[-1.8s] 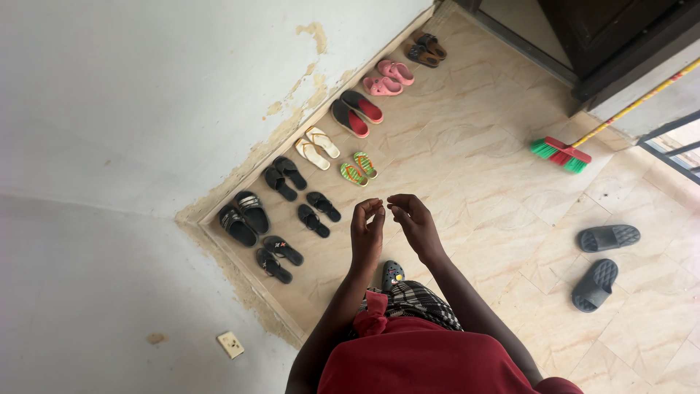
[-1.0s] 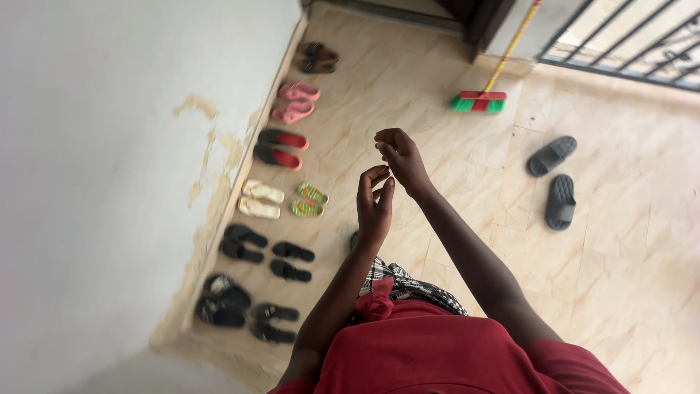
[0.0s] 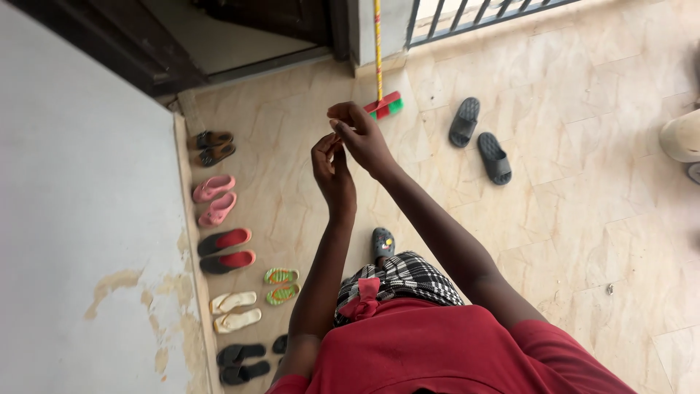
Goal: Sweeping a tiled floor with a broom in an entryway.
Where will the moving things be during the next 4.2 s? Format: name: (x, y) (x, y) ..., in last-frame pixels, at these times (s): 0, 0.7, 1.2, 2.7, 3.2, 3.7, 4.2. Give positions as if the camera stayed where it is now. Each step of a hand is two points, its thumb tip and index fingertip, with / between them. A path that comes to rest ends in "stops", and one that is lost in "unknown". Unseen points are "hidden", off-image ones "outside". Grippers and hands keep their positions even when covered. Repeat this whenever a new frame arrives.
broom with yellow handle and red-green head: (378, 53) (378, 53) (378, 53) (378, 53) outside outside outside
left hand: (338, 146)/(335, 136) (354, 38)/(352, 30) outside outside outside outside outside
right hand: (334, 123)/(332, 113) (369, 21)/(367, 15) outside outside outside outside outside

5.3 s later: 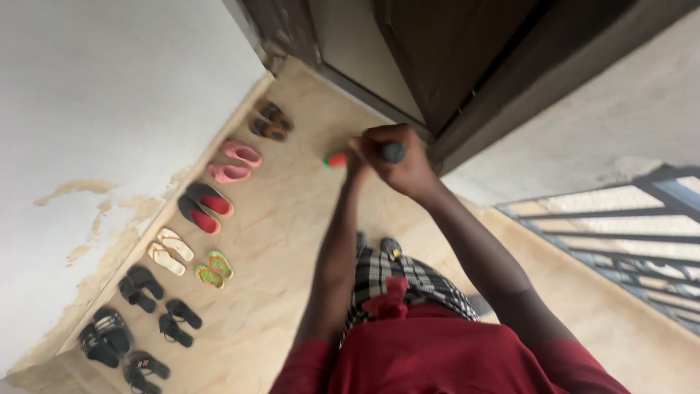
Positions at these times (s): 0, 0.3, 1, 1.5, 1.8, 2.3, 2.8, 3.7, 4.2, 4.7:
broom with yellow handle and red-green head: (366, 154) (364, 182) (286, 189) (255, 230) (241, 212) (258, 246) (232, 241) (239, 256) (262, 305) (218, 312)
left hand: (386, 162)/(378, 164) (383, 175)/(379, 178) (318, 174)/(308, 179) (299, 205)/(292, 216) (272, 184)/(262, 195) (304, 218)/(300, 217) (267, 206)/(257, 212) (276, 222)/(265, 223) (288, 255)/(269, 248) (249, 256)/(243, 265)
right hand: (358, 158)/(366, 163) (342, 153)/(353, 169) (257, 209)/(274, 215) (206, 267)/(230, 270) (220, 254)/(241, 256) (208, 271)/(239, 267) (221, 296)/(233, 287) (229, 328)/(243, 318) (216, 372)/(236, 357) outside/(215, 382)

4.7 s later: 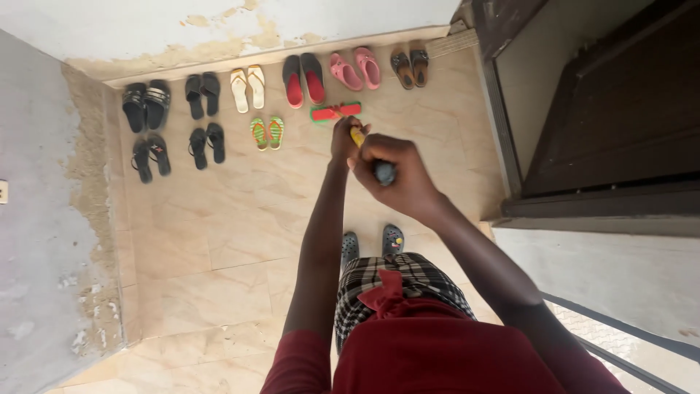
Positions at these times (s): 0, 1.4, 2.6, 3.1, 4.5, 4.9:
broom with yellow handle and red-green head: (355, 134) (258, 203) (211, 206) (189, 220) (36, 258) (40, 256)
left hand: (370, 126)/(357, 129) (297, 180)/(292, 181) (229, 178)/(235, 191) (223, 194)/(221, 202) (95, 220)/(103, 231) (96, 227)/(105, 227)
right hand: (349, 161)/(374, 167) (195, 214)/(227, 208) (183, 227)/(210, 211) (125, 233)/(148, 219) outside outside

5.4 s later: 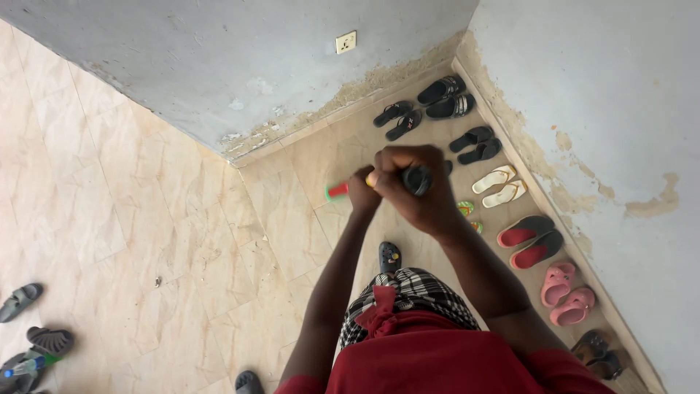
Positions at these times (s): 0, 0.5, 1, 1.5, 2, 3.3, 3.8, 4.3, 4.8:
broom with yellow handle and red-green head: (369, 182) (373, 164) (367, 111) (334, 94) (301, 56) (227, 78) (234, 56) (228, 93) (222, 83)
left hand: (382, 172)/(376, 176) (389, 162)/(383, 159) (379, 109)/(371, 122) (358, 103)/(354, 123) (334, 72)/(327, 86) (259, 99)/(254, 110) (270, 73)/(266, 77) (266, 120)/(261, 128) (259, 102)/(254, 111)
right hand: (374, 174)/(400, 183) (383, 146)/(411, 143) (374, 109)/(392, 110) (325, 43)/(351, 38) (269, 34)/(284, 28) (203, 35)/(225, 30) (185, 41)/(203, 33) (176, 47)/(193, 38) (189, 38)/(204, 28)

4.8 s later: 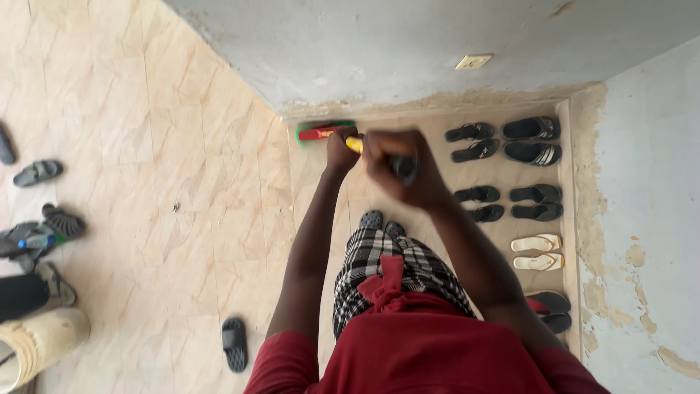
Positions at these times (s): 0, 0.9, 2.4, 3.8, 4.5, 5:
broom with yellow handle and red-green head: (351, 142) (375, 161) (419, 152) (447, 205) (417, 190) (421, 197)
left hand: (366, 136)/(356, 142) (388, 148)/(379, 152) (429, 146)/(421, 136) (458, 194)/(444, 192) (435, 186)/(429, 182) (444, 187)/(430, 185)
right hand: (369, 160)/(395, 160) (395, 195)/(427, 190) (440, 185)/(467, 193) (497, 249)/(529, 257) (430, 211)/(451, 239) (424, 242)/(423, 263)

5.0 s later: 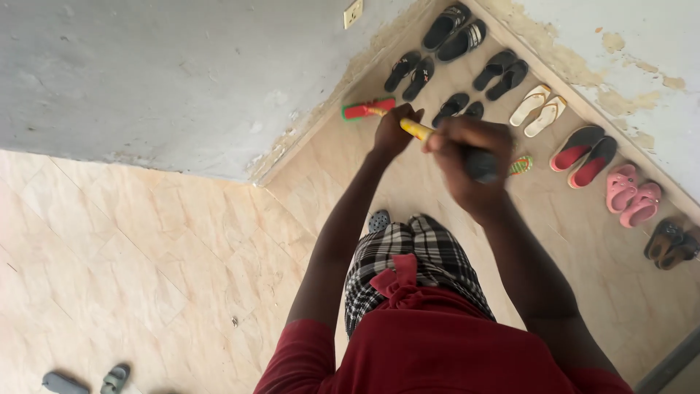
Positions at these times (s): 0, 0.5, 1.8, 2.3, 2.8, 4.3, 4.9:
broom with yellow handle and red-green head: (407, 125) (450, 166) (519, 151) (519, 184) (529, 186) (595, 319) (600, 319)
left hand: (420, 111)/(408, 119) (456, 161)/(445, 154) (507, 151)/(497, 149) (506, 187)/(495, 181) (528, 183)/(510, 181) (544, 300)/(544, 291) (554, 297)/(550, 287)
right hand: (436, 136)/(450, 154) (501, 147)/(518, 167) (602, 175)/(607, 188) (589, 210)/(635, 232) (562, 247)/(574, 252) outside outside

